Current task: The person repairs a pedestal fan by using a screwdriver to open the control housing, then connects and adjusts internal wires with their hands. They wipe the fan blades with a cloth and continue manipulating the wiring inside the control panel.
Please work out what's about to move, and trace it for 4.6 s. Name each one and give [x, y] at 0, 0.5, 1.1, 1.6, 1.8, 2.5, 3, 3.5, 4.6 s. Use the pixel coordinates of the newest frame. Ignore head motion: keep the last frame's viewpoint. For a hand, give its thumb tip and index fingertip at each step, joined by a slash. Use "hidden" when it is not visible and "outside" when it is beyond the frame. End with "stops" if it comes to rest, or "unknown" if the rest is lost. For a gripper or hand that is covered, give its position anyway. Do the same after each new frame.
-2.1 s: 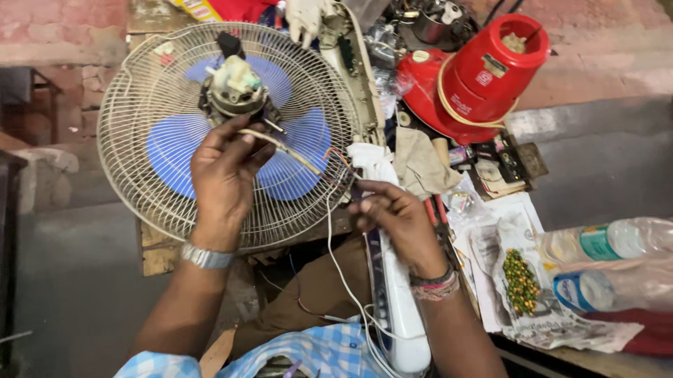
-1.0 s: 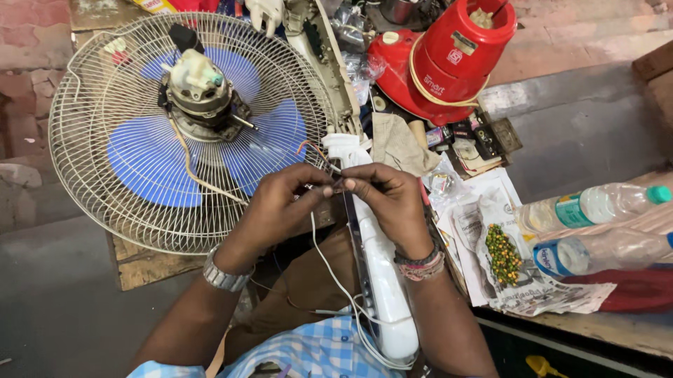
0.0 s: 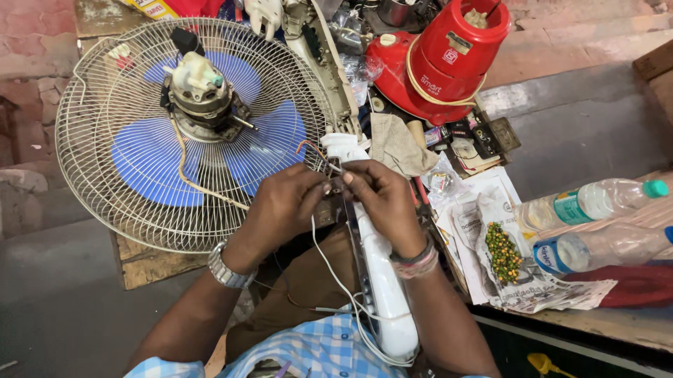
dirty grey cloth: [400, 145] [400, 145] [402, 118] [329, 150] [325, 145] [347, 107] [301, 130] [349, 102] [340, 130]
beige sleeved motor wire bundle: [212, 193] [213, 193] [202, 170] [229, 140] [228, 144] [212, 154] [222, 149] [224, 151] [219, 165]
left hand: [326, 188]/[325, 181] [312, 173]/[316, 172] [273, 102]/[277, 97] [324, 147]/[299, 97] [296, 152]/[288, 127] [299, 160]/[299, 144] [299, 149]/[298, 146] [297, 152]/[299, 157] [318, 156]/[314, 151]
right hand: [343, 179]/[342, 164] [366, 181]/[377, 136] [416, 131]/[417, 115] [339, 113]/[319, 120] [339, 119]/[322, 116] [363, 87]/[358, 84] [315, 133]/[316, 111] [345, 111]/[344, 99] [334, 126]/[338, 110]

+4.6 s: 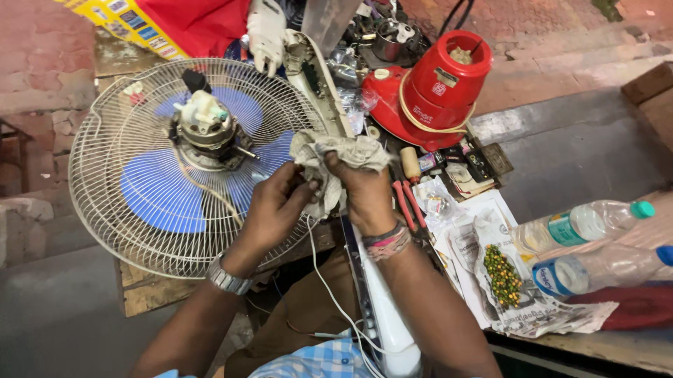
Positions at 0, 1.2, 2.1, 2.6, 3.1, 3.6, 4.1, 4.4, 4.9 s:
dirty grey cloth: [332, 163] [385, 159] stops
left hand: [313, 186]/[310, 181] [325, 203]/[328, 194] [332, 204]/[334, 194] [327, 220]/[334, 211] [325, 203]/[330, 195] [323, 196]/[327, 191] [321, 193]/[325, 189] [324, 201]/[329, 190] [321, 194]/[326, 193]
right hand: [329, 158]/[332, 143] [342, 200]/[339, 189] [339, 197]/[341, 197] [344, 219]/[349, 221] [344, 206]/[345, 194] [350, 205]/[349, 181] [350, 214]/[353, 172] [346, 200]/[347, 204] [344, 206]/[342, 179]

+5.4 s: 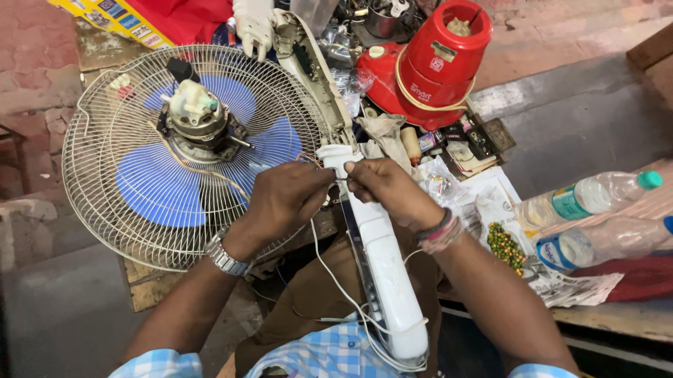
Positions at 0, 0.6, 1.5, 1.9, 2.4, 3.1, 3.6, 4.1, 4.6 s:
white fan control housing with blue panel: [379, 254] [379, 254] [379, 249] [391, 213] [405, 211] [384, 215] stops
beige sleeved motor wire bundle: [219, 176] [214, 175] [210, 169] [211, 163] [214, 172] [201, 171] [210, 173] [232, 171] [233, 176]
left hand: [324, 186]/[329, 176] [323, 183]/[326, 172] [295, 164]/[292, 161] [292, 168]/[291, 160] [303, 212]/[309, 195] [304, 202]/[303, 197] [317, 217]/[320, 204] [332, 212]/[329, 197] [330, 217]/[333, 199]
right hand: [343, 175]/[349, 177] [348, 177]/[356, 184] [362, 219]/[372, 178] [393, 245]/[415, 177] [405, 250]/[442, 193] [393, 255]/[419, 196] stops

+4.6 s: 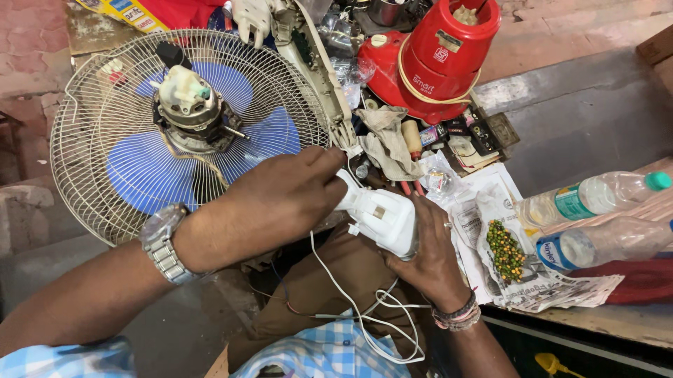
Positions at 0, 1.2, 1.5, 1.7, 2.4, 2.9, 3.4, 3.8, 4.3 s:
white fan control housing with blue panel: [381, 216] [383, 256] [373, 253] [375, 251] [382, 222] [386, 215] [379, 219] [378, 218] [383, 246]
beige sleeved motor wire bundle: [216, 170] [261, 181] [272, 179] [274, 178] [219, 150] [218, 159] [221, 161] [219, 156] [254, 164]
left hand: [320, 215]/[324, 197] [342, 170]/[337, 168] [348, 147]/[326, 146] [347, 136]/[335, 138] [314, 157]/[324, 142] [319, 181]/[327, 167] [324, 191]/[323, 185] [328, 182]/[324, 182] [354, 201]/[358, 175]
right hand: [388, 252]/[415, 191] [401, 254]/[374, 211] [390, 228]/[363, 207] [391, 227]/[364, 203] [382, 248]/[403, 196] [386, 252]/[414, 215] [378, 255]/[402, 220] [379, 258]/[405, 212] [402, 221]/[378, 192]

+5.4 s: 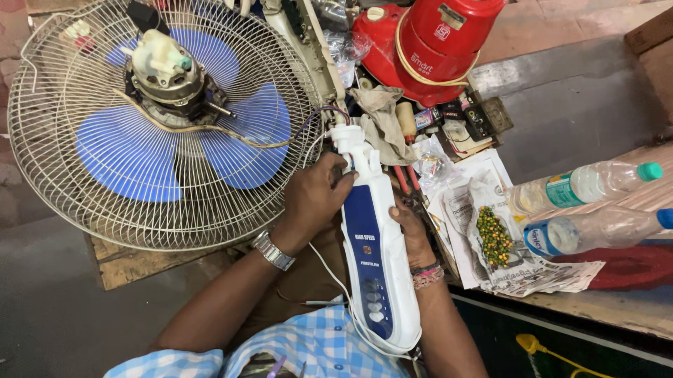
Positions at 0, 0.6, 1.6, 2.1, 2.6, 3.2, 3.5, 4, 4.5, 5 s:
left hand: [353, 176]/[342, 166] [345, 174]/[337, 163] [347, 180]/[336, 174] [342, 174]/[336, 171] [327, 174]/[323, 177] [307, 223]/[301, 212] [313, 194]/[308, 184] [321, 172]/[312, 159] [322, 212]/[328, 199] [319, 205]/[326, 195]
right hand: [394, 210]/[371, 188] [386, 212]/[367, 189] [390, 213]/[367, 193] [383, 213]/[366, 191] [383, 215]/[369, 192] [384, 215]/[368, 192] [382, 218]/[366, 195] [384, 255]/[413, 205] [382, 263]/[410, 232] [380, 260]/[409, 225]

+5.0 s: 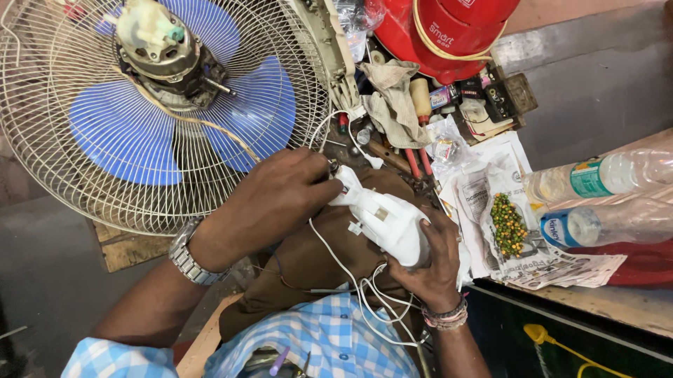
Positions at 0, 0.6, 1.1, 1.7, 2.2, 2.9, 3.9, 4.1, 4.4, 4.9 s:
white fan control housing with blue panel: [387, 220] [418, 227] [384, 238] [382, 240] [369, 194] [236, 198] [279, 219] stops
beige sleeved motor wire bundle: [228, 132] [244, 137] [244, 137] [244, 137] [244, 137] [244, 137] [276, 160] [270, 162] [270, 176] [274, 176]
left hand: [325, 199]/[333, 188] [322, 149]/[314, 115] [349, 175]/[339, 161] [358, 203]/[355, 194] [365, 195]/[337, 144] [271, 194]/[270, 119] [269, 267]/[268, 202] [273, 264]/[272, 201] stops
right hand: [389, 253]/[422, 220] [423, 246]/[434, 186] [404, 212]/[379, 178] [397, 216]/[384, 180] [360, 217]/[400, 158] [326, 206]/[330, 173] [309, 216]/[318, 182] [321, 199]/[322, 182] [318, 205]/[315, 188] [328, 180]/[328, 165]

